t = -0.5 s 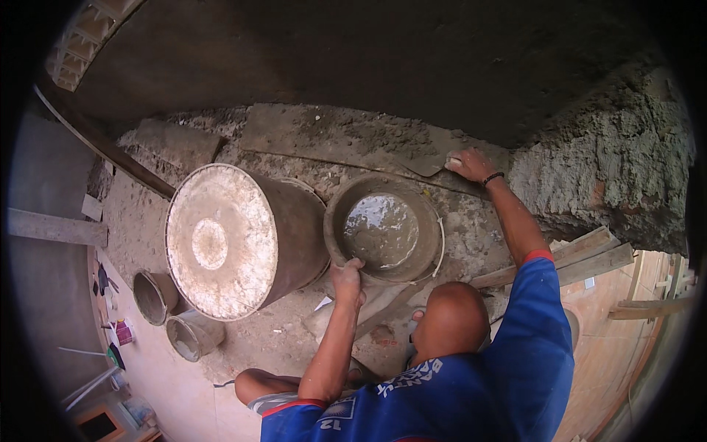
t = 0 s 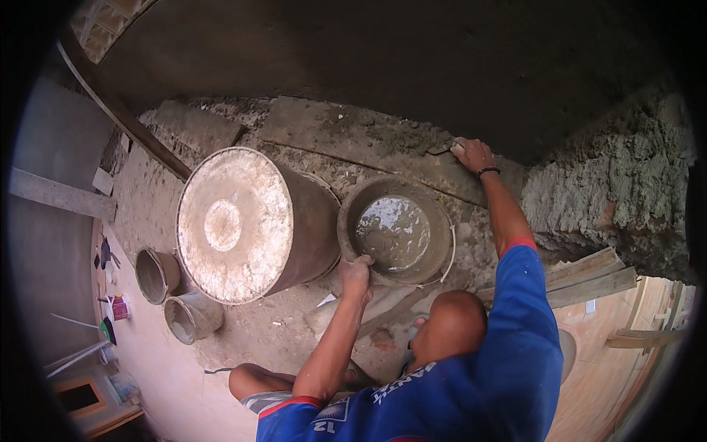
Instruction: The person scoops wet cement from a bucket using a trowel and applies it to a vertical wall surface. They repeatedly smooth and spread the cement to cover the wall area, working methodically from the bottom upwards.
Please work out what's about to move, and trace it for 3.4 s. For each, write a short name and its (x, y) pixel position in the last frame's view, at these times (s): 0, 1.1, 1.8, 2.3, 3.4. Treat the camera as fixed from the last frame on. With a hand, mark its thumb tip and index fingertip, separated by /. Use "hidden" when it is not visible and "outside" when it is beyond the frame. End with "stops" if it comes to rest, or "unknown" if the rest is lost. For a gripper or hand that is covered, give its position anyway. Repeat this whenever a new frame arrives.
small metal trowel: (440, 149) (409, 163) (406, 138) (460, 189) (455, 176)
right hand: (453, 149)/(458, 140) (426, 159)/(430, 155) (425, 140)/(429, 132) (462, 205)/(464, 190) (469, 195)/(471, 180)

